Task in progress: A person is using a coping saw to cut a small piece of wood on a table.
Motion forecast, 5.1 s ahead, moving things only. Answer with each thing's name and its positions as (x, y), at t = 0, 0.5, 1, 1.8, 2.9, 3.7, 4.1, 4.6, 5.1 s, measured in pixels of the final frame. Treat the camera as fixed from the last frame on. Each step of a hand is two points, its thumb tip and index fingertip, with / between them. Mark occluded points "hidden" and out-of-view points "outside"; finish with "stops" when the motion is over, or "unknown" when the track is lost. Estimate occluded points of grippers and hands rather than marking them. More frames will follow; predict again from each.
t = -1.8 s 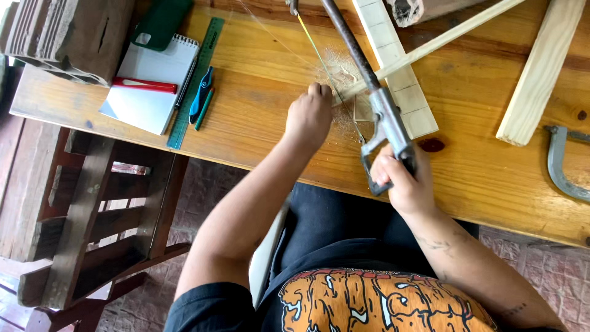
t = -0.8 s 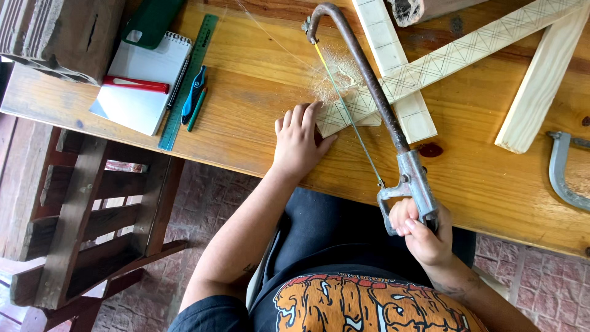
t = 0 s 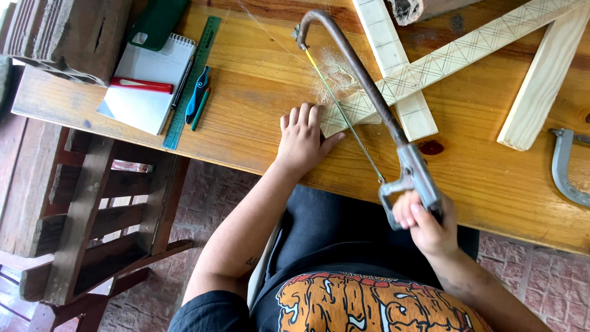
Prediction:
metal hacksaw with rusty tubular frame and yellow-green blade: (392, 124) (392, 147) (383, 121) (378, 108) (412, 156) (420, 164) (378, 118) (398, 152) (407, 156)
long wooden strip with criss-cross pencil marks: (452, 56) (456, 54) (463, 39) (463, 40) (462, 36) (452, 38) stops
left hand: (342, 138)/(321, 111) (344, 132)/(321, 109) (343, 123)/(317, 105) (344, 120)/(318, 106) (342, 115)/(315, 102) (337, 109)/(311, 96) (339, 111)/(314, 96) stops
right hand: (410, 205)/(411, 218) (414, 228)/(417, 246) (397, 217)/(399, 216) (397, 187)/(395, 192) (430, 243)/(426, 251) (438, 261)/(433, 274) (402, 209)/(401, 221) (418, 242)/(413, 255) (428, 252)/(429, 273)

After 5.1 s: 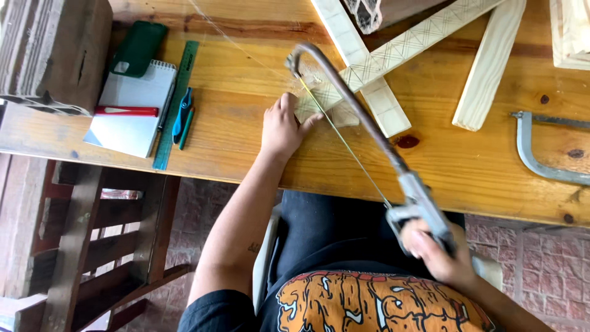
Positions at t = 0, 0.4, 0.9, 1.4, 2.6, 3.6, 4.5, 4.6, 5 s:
metal hacksaw with rusty tubular frame and yellow-green blade: (385, 148) (378, 138) (377, 113) (347, 81) (344, 70) (330, 54) (377, 124) (368, 133) (335, 66)
long wooden strip with criss-cross pencil marks: (415, 40) (413, 41) (420, 44) (417, 44) (409, 48) (408, 41) (423, 41) stops
right hand: (416, 234)/(420, 254) (406, 226)/(411, 242) (400, 197)/(408, 216) (366, 157)/(372, 175) (361, 143)/(366, 160) (344, 125)/(350, 144) (400, 210)/(404, 223) (393, 213)/(394, 226) (350, 132)/(356, 141)

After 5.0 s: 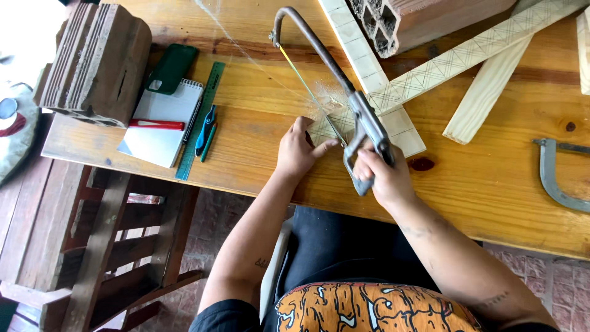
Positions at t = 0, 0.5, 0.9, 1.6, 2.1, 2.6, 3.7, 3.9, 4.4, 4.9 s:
metal hacksaw with rusty tubular frame and yellow-green blade: (350, 92) (383, 147) (397, 125) (401, 91) (383, 116) (370, 123) (363, 130) (361, 131) (358, 130) (350, 128)
long wooden strip with criss-cross pencil marks: (442, 67) (445, 66) (447, 66) (450, 59) (443, 64) (437, 68) (427, 74) (425, 76) stops
left hand: (335, 140)/(309, 125) (334, 140)/(308, 123) (337, 140)/(312, 121) (331, 135)/(309, 107) (331, 139)/(317, 137) (326, 133)/(314, 129) (333, 153)/(316, 130) (333, 154)/(315, 131) (333, 154)/(314, 132) (337, 158)/(317, 136)
right hand: (363, 154)/(368, 164) (412, 238)/(415, 247) (440, 207)/(446, 221) (461, 170)/(447, 170) (420, 209)/(413, 209) (401, 211)/(401, 216) (392, 204)/(396, 216) (388, 204)/(392, 218) (385, 204)/(390, 218) (374, 202)/(379, 215)

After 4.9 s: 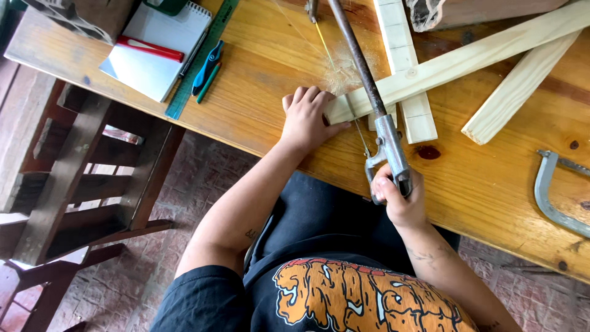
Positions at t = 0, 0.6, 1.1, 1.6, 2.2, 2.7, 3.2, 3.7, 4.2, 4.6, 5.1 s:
metal hacksaw with rusty tubular frame and yellow-green blade: (373, 97) (386, 114) (385, 112) (392, 117) (395, 127) (391, 130) (390, 119) (376, 103) (380, 111) stops
right hand: (380, 179)/(380, 193) (391, 198)/(391, 212) (394, 196)/(394, 212) (400, 203)/(402, 219) (404, 213)/(407, 230) (399, 214)/(401, 231) (401, 203)/(401, 221) (386, 189)/(389, 205) (391, 197)/(393, 213) stops

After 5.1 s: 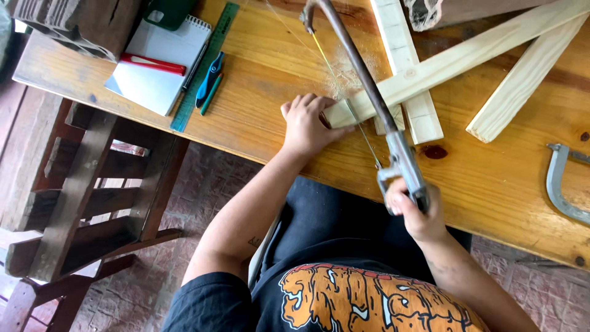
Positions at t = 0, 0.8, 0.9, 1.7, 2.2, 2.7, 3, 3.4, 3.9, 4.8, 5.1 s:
metal hacksaw with rusty tubular frame and yellow-green blade: (383, 111) (379, 98) (390, 125) (391, 119) (382, 127) (409, 105) (403, 183) (404, 198) (402, 182) (392, 174) (392, 174)
long wooden strip with criss-cross pencil marks: (461, 58) (460, 58) (458, 55) (457, 57) (451, 57) (449, 55) (447, 41) (448, 36) (443, 35) (450, 40) (447, 36)
left hand: (349, 129)/(331, 102) (349, 130)/(332, 102) (348, 129)/(331, 100) (345, 127)/(330, 100) (346, 124)/(329, 98) (345, 125)/(329, 95) (319, 92)/(306, 65) (313, 90)/(306, 51) (320, 82)/(308, 60) (316, 96)/(312, 80) (309, 93)/(303, 77)
right hand: (398, 194)/(400, 210) (393, 188)/(398, 205) (402, 210)/(407, 228) (407, 210)/(409, 227) (391, 208)/(393, 224) (425, 193)/(432, 202) (470, 262)/(477, 245) (490, 224)/(490, 228) (478, 212)/(480, 178) (332, 82)/(337, 74) (331, 80)/(332, 61)

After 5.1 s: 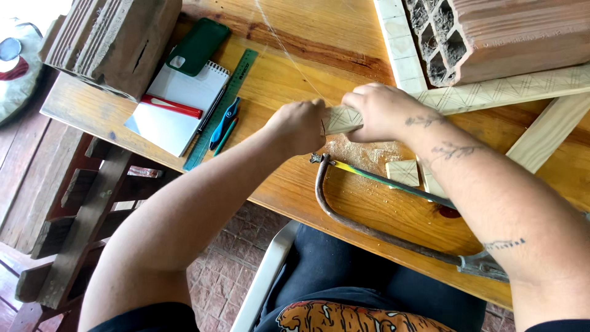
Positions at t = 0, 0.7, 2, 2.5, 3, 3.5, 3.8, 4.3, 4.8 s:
metal hacksaw with rusty tubular frame and yellow-green blade: (401, 235) (401, 235) (401, 235) (401, 235) (409, 235) (422, 260) (475, 197) (471, 207) (455, 218)
long wooden strip with criss-cross pencil marks: (466, 98) (447, 113) (438, 112) (429, 113) (410, 111) (426, 112) (448, 113) (499, 122) (500, 123)
left hand: (321, 140)/(316, 122) (313, 163)/(300, 133) (313, 141)/(302, 133) (312, 148)/(313, 138) (310, 144)/(311, 134) (308, 133)/(308, 128) (318, 139)/(320, 133) (375, 184)/(362, 151) (375, 181)/(359, 150)
right hand: (344, 131)/(346, 111) (319, 159)/(341, 128) (407, 202)/(408, 182) (464, 276)/(474, 252) (459, 275)/(469, 246) (493, 302)/(490, 281) (522, 311)/(514, 296) (502, 302)/(488, 302) (467, 275)/(456, 288)

